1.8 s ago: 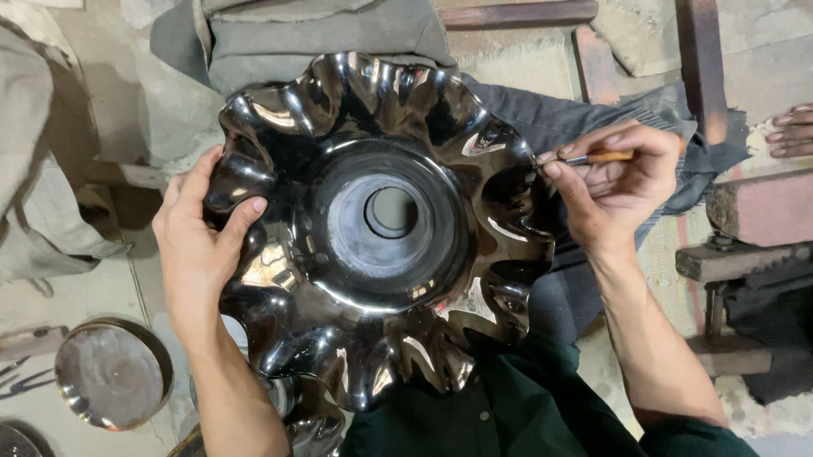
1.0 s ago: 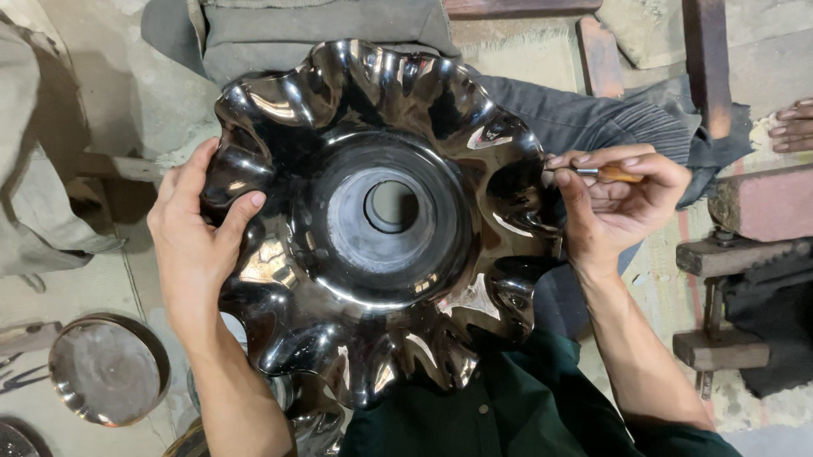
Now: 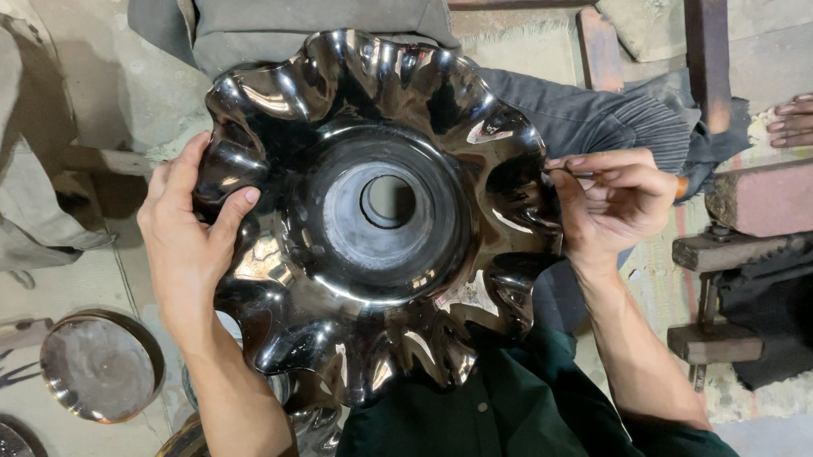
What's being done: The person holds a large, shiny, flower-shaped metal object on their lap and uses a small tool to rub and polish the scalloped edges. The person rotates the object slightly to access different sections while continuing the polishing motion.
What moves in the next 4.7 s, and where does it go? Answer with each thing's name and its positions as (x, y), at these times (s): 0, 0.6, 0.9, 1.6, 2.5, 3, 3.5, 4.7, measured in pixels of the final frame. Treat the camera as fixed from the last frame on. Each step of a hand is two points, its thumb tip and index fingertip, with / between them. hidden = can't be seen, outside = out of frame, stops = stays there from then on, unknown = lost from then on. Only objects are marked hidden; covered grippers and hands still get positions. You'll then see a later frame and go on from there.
shiny flower-shaped metal vessel: (379, 216) (373, 217) (368, 215) (356, 212) (362, 219) (370, 226) (389, 235) (374, 217)
small orange-handled tool: (612, 179) (606, 174) (602, 170) (590, 171) (620, 221) (631, 264) (654, 227) (631, 162)
left hand: (257, 194)/(204, 136) (251, 193)/(195, 134) (247, 194)/(190, 134) (237, 190)/(180, 136) (241, 196)/(184, 138) (251, 203)/(193, 146) (262, 226)/(205, 185) (240, 219)/(196, 185)
right hand: (560, 168)/(618, 175) (552, 177)/(603, 160) (546, 183)/(589, 157) (537, 195)/(567, 148) (559, 228)/(610, 194) (570, 255)/(625, 248) (588, 224)/(649, 209) (574, 162)/(630, 152)

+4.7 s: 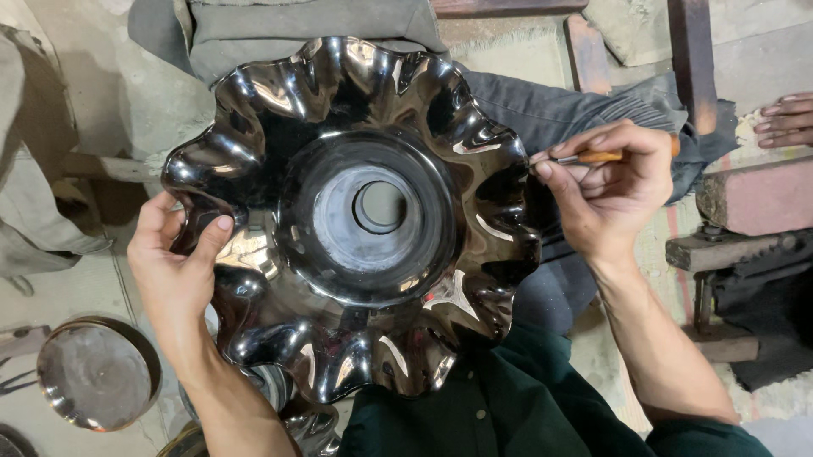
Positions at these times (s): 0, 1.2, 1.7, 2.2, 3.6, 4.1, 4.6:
shiny flower-shaped metal vessel: (361, 217) (354, 216) (341, 215) (331, 213) (342, 219) (345, 224) (344, 226)
small orange-handled tool: (602, 156) (587, 186) (568, 179) (551, 178) (583, 240) (600, 250) (588, 147)
left hand: (229, 221)/(185, 187) (226, 219)/(180, 187) (212, 218)/(165, 195) (196, 219)/(155, 195) (205, 224)/(164, 204) (208, 235)/(171, 217) (234, 281)/(160, 266)
right hand: (549, 158)/(600, 146) (532, 182)/(580, 181) (514, 188)/(555, 165) (502, 201)/(530, 158) (530, 241)/(576, 223) (546, 245)/(593, 239) (530, 165)/(573, 141)

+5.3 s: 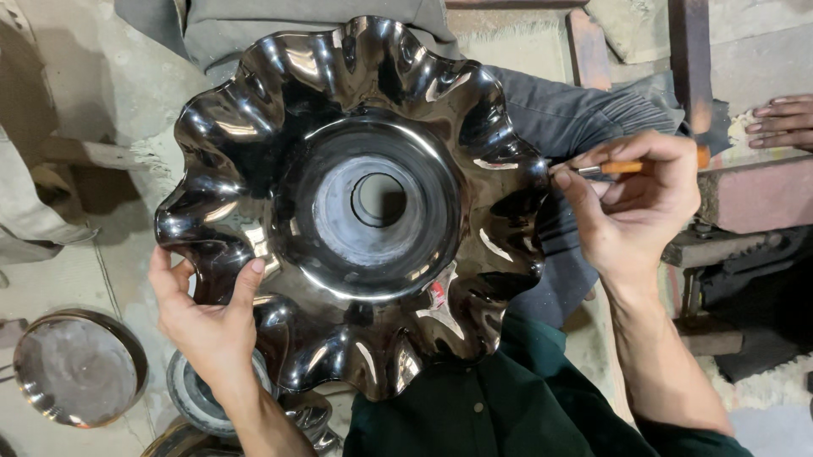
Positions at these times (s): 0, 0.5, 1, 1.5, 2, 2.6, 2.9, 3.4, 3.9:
shiny flower-shaped metal vessel: (360, 208) (361, 209) (359, 215) (354, 220) (352, 222) (343, 220) (337, 220) stops
small orange-handled tool: (624, 166) (622, 200) (613, 223) (604, 233) (597, 242) (583, 236) (576, 233) (582, 150) (559, 113)
left hand: (263, 262)/(165, 239) (264, 261)/(169, 247) (264, 271)/(170, 260) (255, 273)/(157, 260) (251, 276)/(161, 261) (240, 278)/(164, 268) (230, 276)/(156, 263) (237, 316)/(184, 298) (206, 251)/(152, 210)
right hand: (567, 169)/(623, 153) (566, 192)/(623, 197) (563, 208)/(619, 221) (555, 214)/(608, 228) (547, 225)/(593, 234) (531, 234)/(576, 214) (525, 238)/(570, 211) (531, 167)/(571, 124) (516, 142)/(536, 91)

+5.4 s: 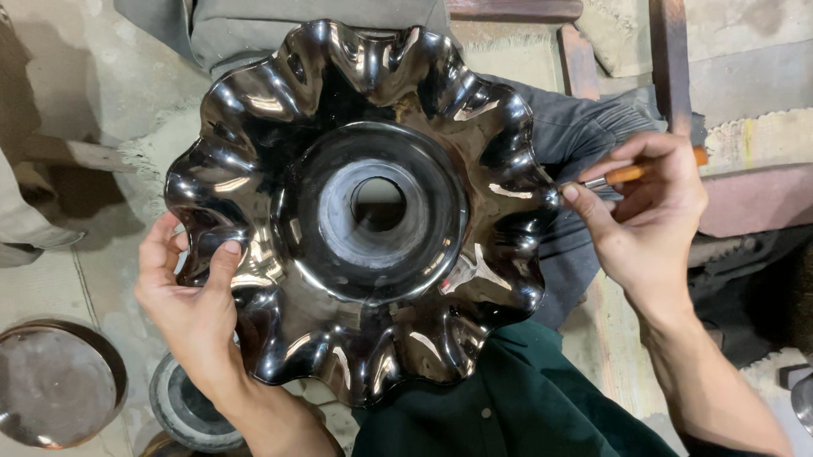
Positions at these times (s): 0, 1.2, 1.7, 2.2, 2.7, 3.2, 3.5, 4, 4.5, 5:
shiny flower-shaped metal vessel: (367, 212) (372, 217) (374, 214) (378, 216) (382, 217) (386, 207) (384, 204) (374, 200) (357, 194) (360, 197)
small orange-handled tool: (628, 174) (627, 242) (623, 239) (625, 243) (624, 179) (622, 162) (617, 161) (604, 153) (584, 147) (589, 159)
left hand: (238, 245)/(179, 210) (246, 251)/(190, 219) (243, 250)/(195, 222) (247, 255)/(201, 228) (256, 291)/(209, 274) (286, 292)/(217, 288) (285, 289)/(218, 285) (279, 285)/(212, 284) (260, 275)/(193, 280) (258, 279)/(194, 288)
right hand: (568, 184)/(620, 161) (576, 223)/(628, 239) (577, 221)/(630, 233) (579, 225)/(631, 238) (573, 171)/(620, 176) (570, 158)/(618, 157) (563, 160)/(611, 159) (551, 166)/(598, 147) (536, 167)/(570, 136) (544, 185)/(567, 147)

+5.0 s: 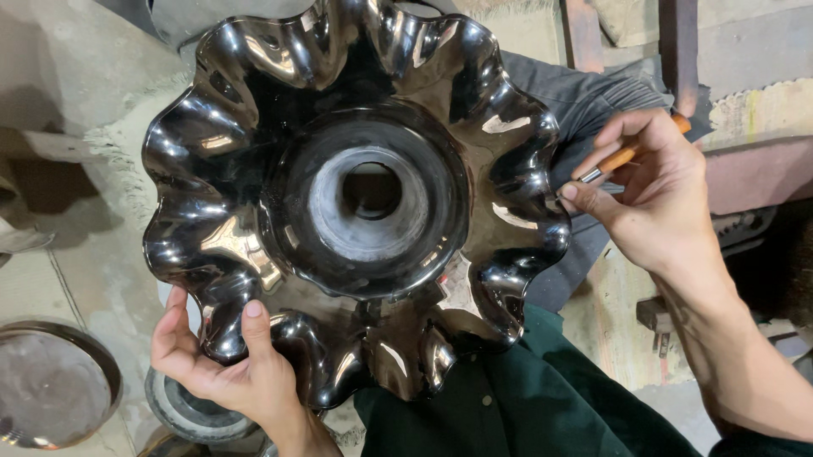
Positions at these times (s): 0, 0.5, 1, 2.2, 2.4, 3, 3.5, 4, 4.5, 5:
shiny flower-shaped metal vessel: (362, 201) (366, 205) (373, 214) (391, 219) (395, 226) (384, 225) (381, 219) (382, 220) (391, 219) (384, 207)
small orange-handled tool: (620, 157) (642, 184) (662, 226) (685, 191) (675, 111) (676, 131) (664, 155) (659, 145) (619, 0) (622, 1)
left hand: (256, 299)/(185, 314) (259, 306)/(191, 322) (266, 315)/(200, 330) (305, 343)/(256, 354) (339, 367)/(302, 382) (395, 418)/(367, 414) (387, 406)/(360, 372) (334, 394)/(331, 339) (406, 437)/(377, 367) (435, 388)/(404, 353)
right hand: (566, 184)/(595, 144) (582, 208)/(618, 168) (601, 232)/(656, 211) (616, 199)/(680, 185) (610, 130)/(662, 97) (626, 142)/(667, 115) (601, 165)/(634, 151) (586, 156)/(618, 139) (552, 49)/outside (555, 43)/outside

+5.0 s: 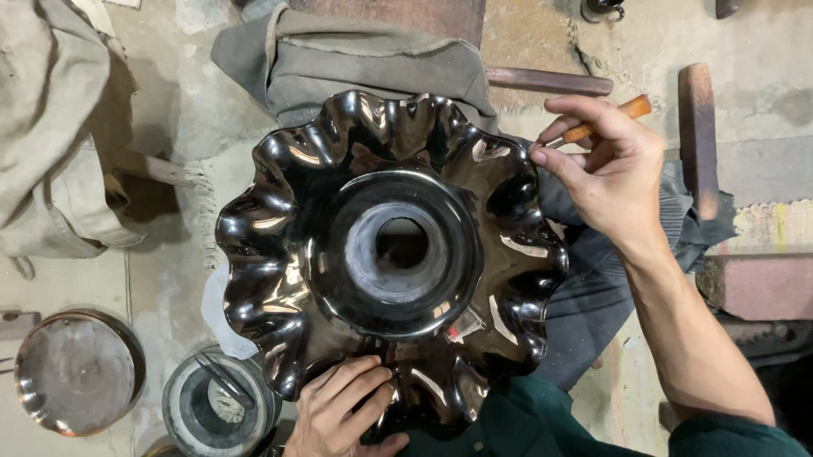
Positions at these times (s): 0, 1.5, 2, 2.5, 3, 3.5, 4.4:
shiny flower-shaped metal vessel: (394, 256) (393, 247) (391, 247) (390, 249) (382, 248) (378, 249) (373, 255)
small orange-handled tool: (586, 128) (598, 160) (593, 174) (590, 186) (583, 186) (574, 196) (573, 208)
left hand: (409, 427)/(387, 389) (388, 395)/(386, 377) (385, 395)/(383, 378) (383, 401)/(380, 380) (404, 416)/(383, 386) (403, 424)/(382, 394) (398, 423)/(382, 396)
right hand: (537, 150)/(546, 106) (546, 165)/(568, 150) (544, 178)/(565, 169) (541, 189)/(561, 176) (534, 198)/(546, 176) (531, 217)/(534, 187) (533, 233)/(536, 200)

